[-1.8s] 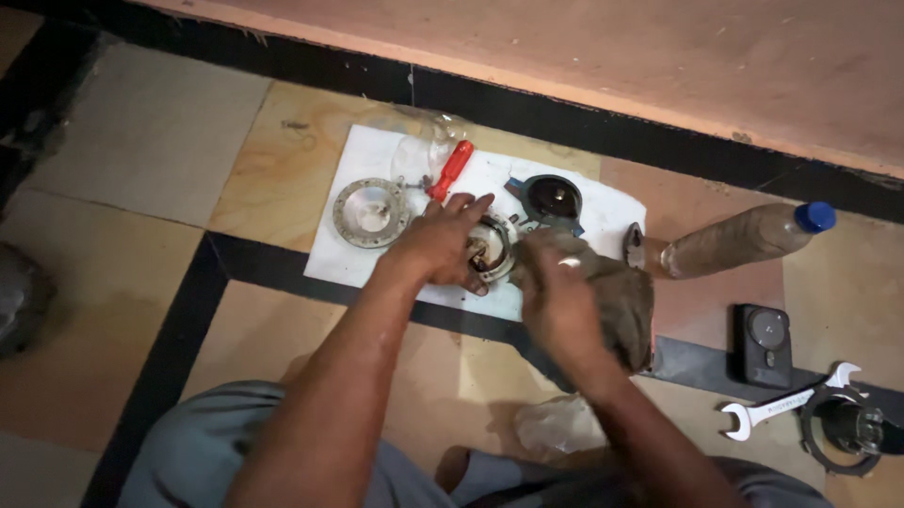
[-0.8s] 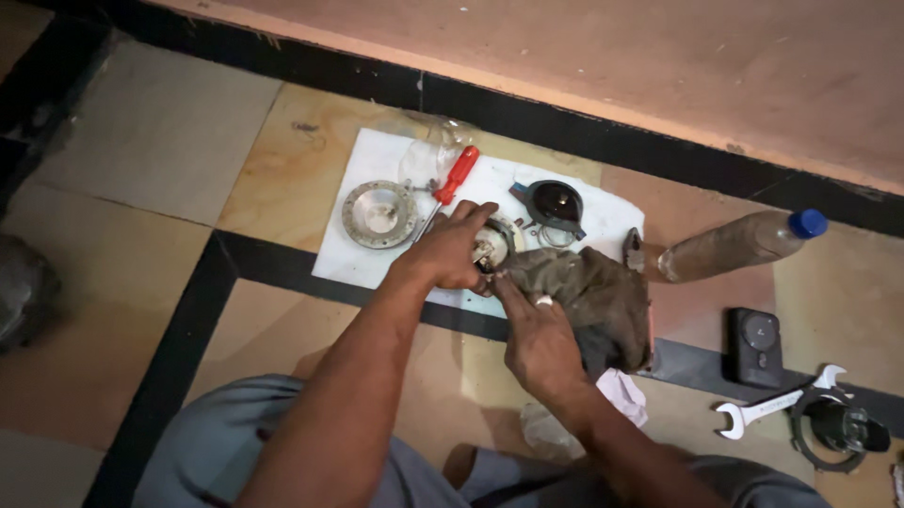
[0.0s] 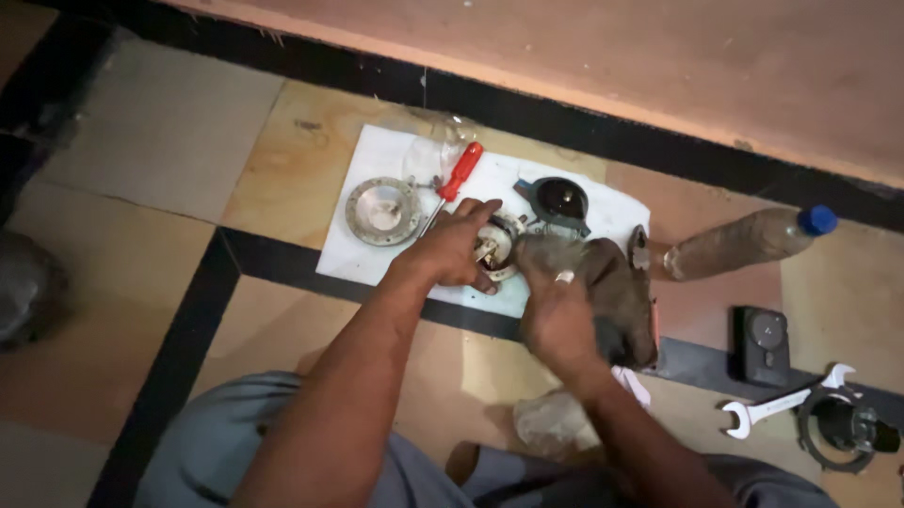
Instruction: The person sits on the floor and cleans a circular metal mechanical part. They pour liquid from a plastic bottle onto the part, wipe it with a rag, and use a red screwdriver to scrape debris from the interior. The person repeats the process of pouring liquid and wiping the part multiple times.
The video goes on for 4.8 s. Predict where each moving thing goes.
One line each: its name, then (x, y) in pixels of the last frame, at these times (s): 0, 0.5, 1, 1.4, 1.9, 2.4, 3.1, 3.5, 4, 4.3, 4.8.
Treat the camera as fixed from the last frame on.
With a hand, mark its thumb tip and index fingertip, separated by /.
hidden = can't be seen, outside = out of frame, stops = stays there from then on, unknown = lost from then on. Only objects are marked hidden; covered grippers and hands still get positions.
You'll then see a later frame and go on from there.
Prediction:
round metal housing: (494, 248) (498, 248) (497, 246) (503, 248) (501, 267) stops
dirty olive-brown rag: (610, 289) (616, 288) (605, 294) (606, 294) (613, 293) (607, 292) (611, 305) stops
left hand: (488, 296)/(497, 201) (491, 296)/(501, 201) (490, 295)/(503, 201) (488, 293)/(506, 193) (477, 310)/(512, 224) stops
right hand: (536, 299)/(520, 253) (545, 290)/(532, 239) (533, 318)/(513, 269) (536, 322)/(521, 269) (541, 303)/(526, 247) (530, 309)/(521, 248) (537, 336)/(524, 262) (534, 343)/(524, 274) (532, 337)/(533, 265) (533, 333)/(527, 256) (536, 355)/(524, 269)

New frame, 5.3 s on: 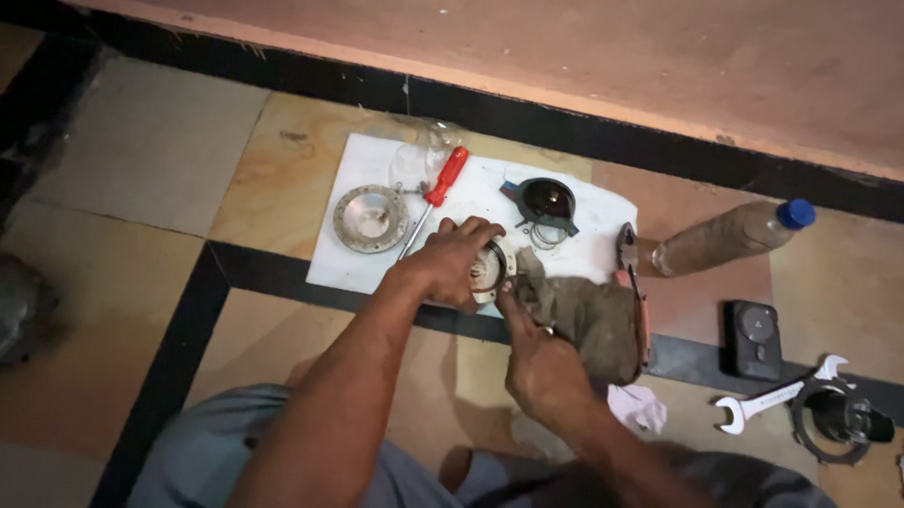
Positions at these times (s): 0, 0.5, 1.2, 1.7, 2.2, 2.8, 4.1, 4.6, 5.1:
round metal housing: (489, 270) (490, 270) (485, 270) (496, 255) (518, 191) (516, 206) (499, 203) (507, 220) (499, 218)
dirty olive-brown rag: (590, 317) (592, 320) (594, 308) (604, 314) (588, 301) (529, 308) (502, 266) (578, 310) (490, 325)
left hand: (466, 310)/(501, 230) (465, 310)/(501, 231) (466, 311)/(499, 228) (480, 304)/(504, 212) (488, 204)/(519, 148) (523, 233)/(530, 174) (495, 202)/(511, 160) (511, 188)/(521, 187) (496, 185)/(513, 189)
right hand: (523, 353)/(512, 286) (521, 356)/(510, 285) (526, 313)/(509, 242) (527, 302)/(510, 282) (533, 276)/(520, 240) (509, 269)/(496, 250) (511, 268)/(511, 243) (511, 300)/(497, 247) (516, 286)/(502, 240)

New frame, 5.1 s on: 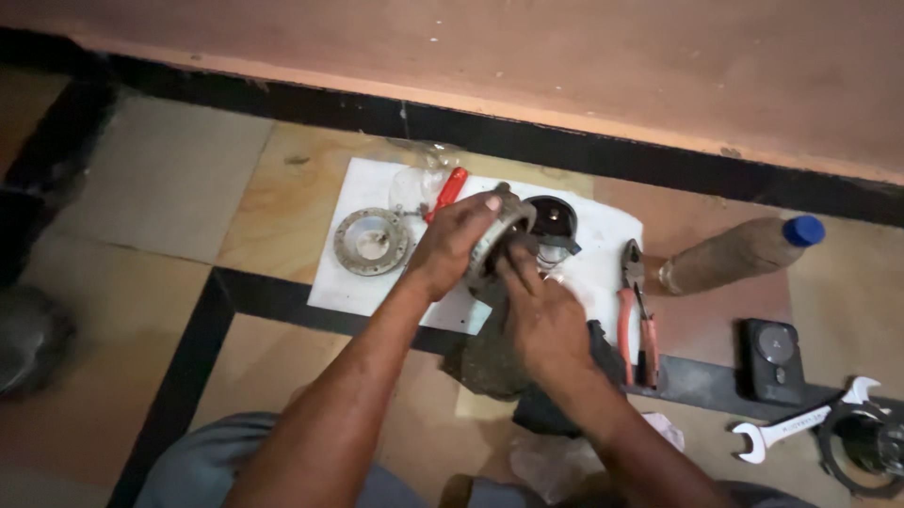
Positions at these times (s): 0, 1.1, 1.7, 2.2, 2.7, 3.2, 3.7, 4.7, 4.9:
round metal housing: (499, 237) (495, 227) (503, 237) (505, 241) (531, 249) (529, 251) (506, 236) stops
dirty olive-brown rag: (494, 346) (549, 286) (531, 303) (529, 310) (524, 324) (523, 324) (532, 302) (495, 332) (518, 352)
left hand: (494, 205)/(514, 208) (473, 188)/(510, 195) (481, 201)/(517, 203) (483, 204)/(517, 203) (506, 212)/(536, 222) (500, 217)/(528, 230) (483, 190)/(516, 206) (492, 211)/(521, 212) (488, 202)/(517, 217)
right hand: (520, 306)/(505, 258) (606, 257)/(587, 225) (570, 256)/(551, 246) (543, 281)/(530, 267) (545, 253)/(556, 244) (541, 259)/(552, 259) (552, 272)/(558, 232) (512, 317)/(494, 283) (526, 310)/(509, 279)

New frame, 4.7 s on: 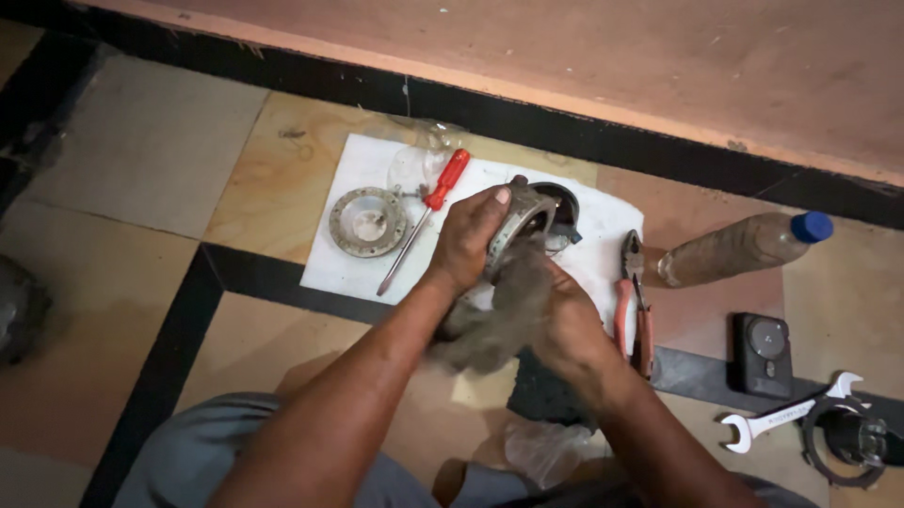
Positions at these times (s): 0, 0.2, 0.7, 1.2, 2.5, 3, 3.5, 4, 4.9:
round metal housing: (518, 226) (513, 225) (535, 226) (506, 211) (501, 218) (513, 217) (494, 208) (511, 226) (494, 236)
dirty olive-brown rag: (497, 317) (519, 338) (557, 281) (515, 293) (517, 282) (534, 269) (574, 246) (482, 310) (504, 317)
left hand: (501, 195)/(528, 198) (496, 186)/(524, 202) (547, 214)/(527, 197) (491, 174)/(495, 173) (481, 182)/(490, 191) (505, 194)/(503, 185) (467, 154)/(506, 168) (509, 180)/(527, 194) (479, 191)/(510, 200)
right hand: (515, 303)/(499, 268) (529, 296)/(513, 264) (562, 248)/(574, 224) (534, 287)/(526, 257) (523, 269)/(531, 260) (529, 268)/(535, 251) (657, 254)/(600, 214) (496, 282)/(495, 269) (517, 291)/(506, 257)

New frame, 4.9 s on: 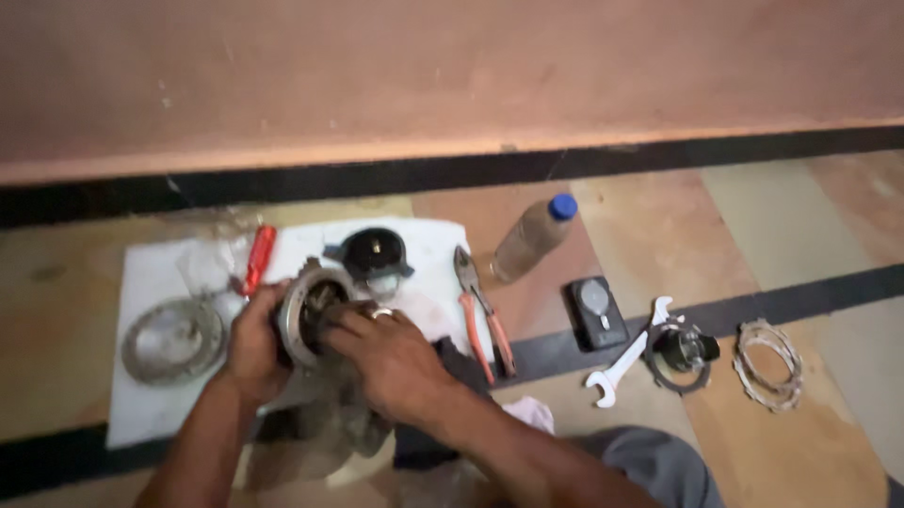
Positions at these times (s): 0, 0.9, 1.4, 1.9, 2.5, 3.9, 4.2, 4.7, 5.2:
round metal housing: (314, 313) (323, 314) (320, 308) (300, 303) (316, 307) (134, 265) (143, 265) (182, 260) (226, 269)
dirty olive-brown rag: (343, 395) (326, 406) (326, 405) (358, 350) (297, 341) (310, 373) (269, 403) stops
red-handled screwdriver: (256, 271) (256, 271) (256, 271) (256, 271) (256, 271) (256, 271) (256, 271) (270, 258) (347, 250)
left hand: (279, 276)/(317, 273) (292, 275)/(334, 278) (291, 271)/(336, 280) (248, 278)/(304, 263) (284, 286)/(322, 270) (36, 299)/(80, 243) (46, 291)/(88, 240) (101, 272)/(141, 232) (152, 272)/(199, 235)
right hand: (348, 363)/(323, 334) (353, 364)/(334, 338) (365, 354)/(336, 333) (429, 263)/(406, 270) (353, 359)/(342, 357) (394, 322)/(406, 288) (281, 347)/(299, 346) (254, 336)/(266, 331) (355, 289)/(351, 300)

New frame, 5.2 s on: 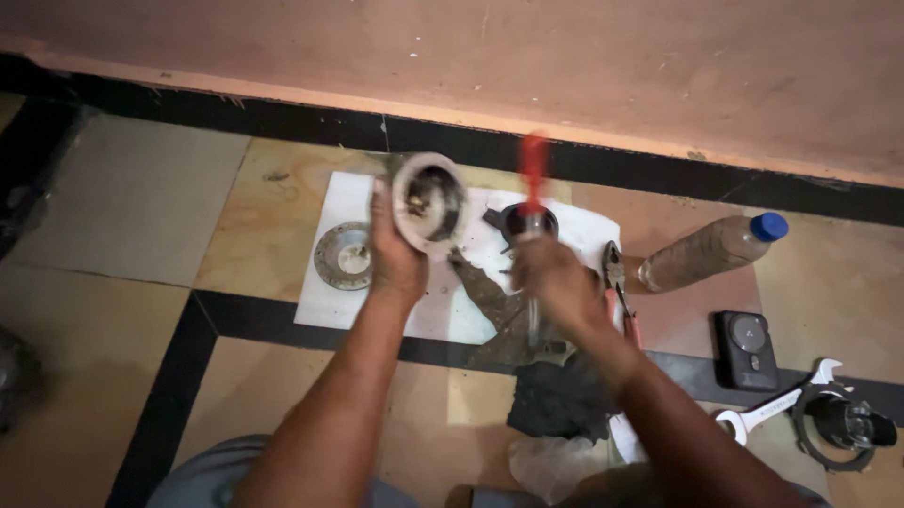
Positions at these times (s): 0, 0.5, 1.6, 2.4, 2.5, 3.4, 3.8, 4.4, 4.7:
round metal housing: (428, 202) (481, 257) (482, 255) (494, 269) (496, 268) (498, 268) (494, 266) stops
red-handled screwdriver: (534, 212) (602, 269) (415, 408) stops
left hand: (377, 188)/(414, 166) (470, 235)/(484, 216) (466, 226)/(484, 215) (480, 238)/(501, 236) (480, 237)/(501, 235) (485, 238)/(504, 234) (480, 238)/(503, 234) (473, 235)/(494, 233) (471, 232)/(496, 231)
right hand: (527, 251)/(516, 260) (535, 302)/(538, 303) (573, 203)/(562, 204) (494, 305)/(490, 291) (500, 300)/(499, 283) (516, 288)/(512, 266) (510, 291)/(508, 274) (538, 288)/(536, 282) (592, 240)/(590, 240)

